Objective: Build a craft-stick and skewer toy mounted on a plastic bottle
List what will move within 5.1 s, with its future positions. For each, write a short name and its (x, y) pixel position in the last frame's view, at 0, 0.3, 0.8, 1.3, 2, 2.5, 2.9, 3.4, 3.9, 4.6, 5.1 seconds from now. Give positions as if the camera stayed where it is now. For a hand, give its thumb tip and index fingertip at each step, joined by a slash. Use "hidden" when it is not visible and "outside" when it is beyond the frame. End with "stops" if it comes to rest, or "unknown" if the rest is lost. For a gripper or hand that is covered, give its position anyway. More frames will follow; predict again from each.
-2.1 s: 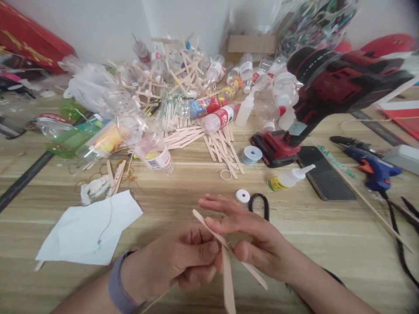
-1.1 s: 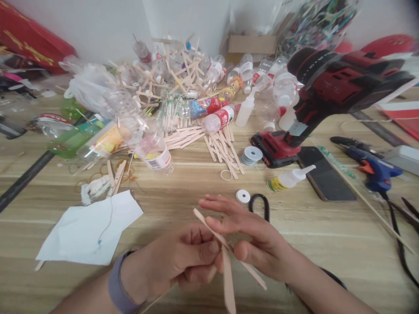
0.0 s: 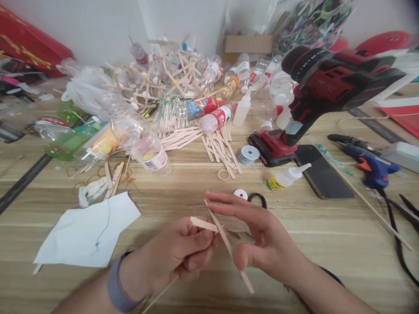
craft-stick propeller on skewer: (219, 230) (218, 230) (218, 231) (211, 218) (207, 216) (198, 201) (191, 193) (189, 202) (194, 208) (200, 217) (204, 225)
black scissors: (257, 201) (257, 201) (257, 201) (257, 201) (299, 262) (263, 265) (254, 273) (229, 217) (220, 187) (239, 232) (222, 232)
left hand: (221, 230)/(203, 250) (221, 229)/(203, 249) (222, 228)/(204, 245) (216, 223)/(204, 235) (212, 223)/(204, 233) (200, 205)/(194, 217) (192, 196)/(188, 208) (191, 205)/(186, 225) unknown
right hand: (233, 276)/(207, 207) (230, 278)/(208, 203) (224, 269)/(202, 207) (309, 257)/(262, 223) (304, 259)/(272, 236) (289, 238)/(280, 243) (300, 274)/(278, 269) (259, 219)/(255, 209) (217, 199)/(231, 173) (242, 233)/(234, 218) (237, 244)/(227, 226)

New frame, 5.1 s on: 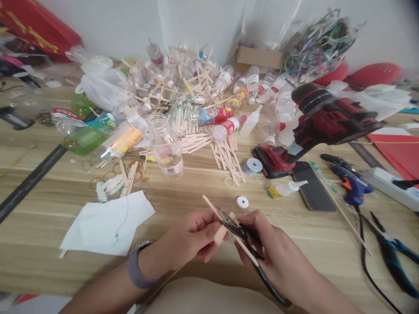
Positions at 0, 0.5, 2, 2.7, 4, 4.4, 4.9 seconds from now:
craft-stick propeller on skewer: (223, 228) (223, 227) (225, 222) (224, 226) (225, 224) (227, 225) (229, 213)
black scissors: (244, 235) (240, 235) (319, 244) stops
left hand: (229, 224)/(222, 241) (229, 222)/(225, 238) (230, 218)/(222, 235) (231, 223)/(222, 238) (232, 223)/(222, 237) (232, 227)/(227, 241) (227, 218)/(225, 230)
right hand: (243, 243)/(236, 229) (234, 239)/(235, 233) (231, 215)/(228, 225) (230, 222)/(228, 232) (233, 221)/(231, 234) (236, 222)/(235, 235) (250, 204)/(246, 200)

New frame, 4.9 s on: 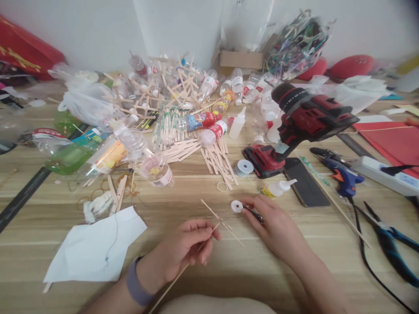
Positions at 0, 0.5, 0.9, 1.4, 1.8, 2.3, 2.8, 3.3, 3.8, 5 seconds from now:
craft-stick propeller on skewer: (220, 222) (222, 203) (254, 114) (241, 90) (232, 136) (234, 171) (220, 179) (211, 164) stops
white bottle cap with hole: (236, 207) (239, 207) (225, 234) (216, 265) (224, 251) (223, 195) (219, 173) (211, 162) stops
thin pale thread: hidden hidden hidden hidden hidden hidden hidden hidden (242, 184) (232, 238)
left hand: (217, 229)/(218, 241) (221, 211)/(221, 219) (247, 132)/(266, 141) (240, 107)/(259, 110) (231, 148)/(241, 157) (219, 186)/(220, 187) (211, 211)/(207, 210) (208, 194)/(207, 190) (211, 197)/(211, 191) (234, 242)/(229, 253)
right hand: (243, 209)/(238, 205) (236, 210)/(234, 203) (222, 238)/(212, 225) (217, 275)/(208, 263) (219, 257)/(210, 239) (221, 193)/(214, 190) (218, 174)/(215, 179) (220, 206)/(217, 208) (230, 190)/(231, 180) (248, 219)/(236, 216)

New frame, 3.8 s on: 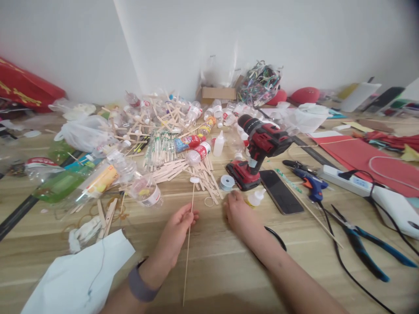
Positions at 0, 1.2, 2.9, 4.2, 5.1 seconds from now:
clear uncapped plastic bottle: (141, 184) (141, 184) (183, 228) (186, 234) (193, 246)
thin pale thread: (226, 197) (215, 249) (204, 213) (203, 223) (203, 235)
left hand: (197, 212)/(197, 206) (216, 251)/(213, 265) (173, 202)/(171, 193) (193, 214)/(184, 204) (198, 219)/(189, 202)
right hand: (216, 204)/(216, 195) (230, 229)/(220, 228) (210, 215)/(212, 228) (205, 219)/(201, 202) (202, 230)/(201, 200)

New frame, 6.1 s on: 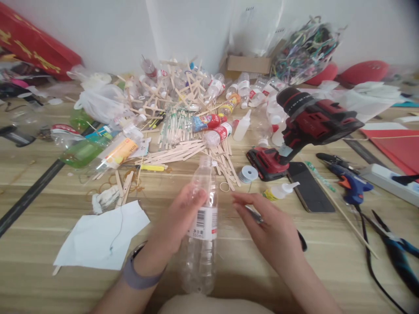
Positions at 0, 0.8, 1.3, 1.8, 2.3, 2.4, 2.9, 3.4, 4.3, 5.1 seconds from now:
clear uncapped plastic bottle: (202, 225) (200, 239) (197, 239) (197, 241) (179, 242) (177, 242) (153, 244) (163, 240) (177, 233) (198, 234)
light blue thread spool: (248, 174) (248, 174) (248, 174) (250, 183) (248, 189) (249, 190) (247, 186) (246, 163) (237, 154) (237, 154)
thin pale thread: (233, 195) (231, 196) (228, 201) (225, 206) hidden hidden hidden hidden (237, 221) (219, 202)
left hand: (206, 186)/(210, 185) (205, 189)/(220, 208) (201, 189)/(220, 211) (200, 188)/(220, 204) (181, 186)/(206, 201) (180, 185)/(205, 200) (150, 185)/(186, 192) unknown
right hand: (237, 202)/(230, 198) (233, 200)/(232, 202) (229, 202)/(229, 207) (231, 207)/(231, 210) (250, 178)/(251, 168) (250, 176)/(253, 164) (247, 180)/(251, 169) (246, 174)/(247, 162) (255, 233)/(238, 226) (226, 201)/(222, 204)

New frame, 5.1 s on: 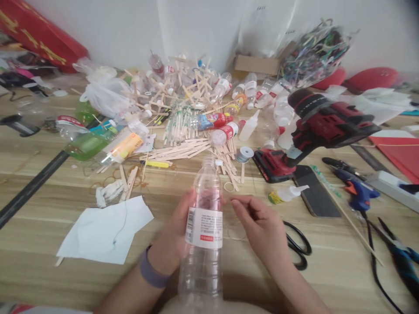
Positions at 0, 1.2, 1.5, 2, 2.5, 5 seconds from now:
thin pale thread: (227, 201) (234, 212) (234, 213) (236, 213) (220, 213) (236, 216)
left hand: (197, 185)/(216, 193) (201, 189)/(214, 205) (202, 188)/(213, 206) (202, 188)/(214, 207) (201, 191)/(211, 203) unknown
right hand: (233, 200)/(229, 203) (253, 208)/(245, 208) (250, 210)/(242, 212) (245, 209)/(240, 210) (228, 215)/(219, 210) (227, 264)/(213, 212)

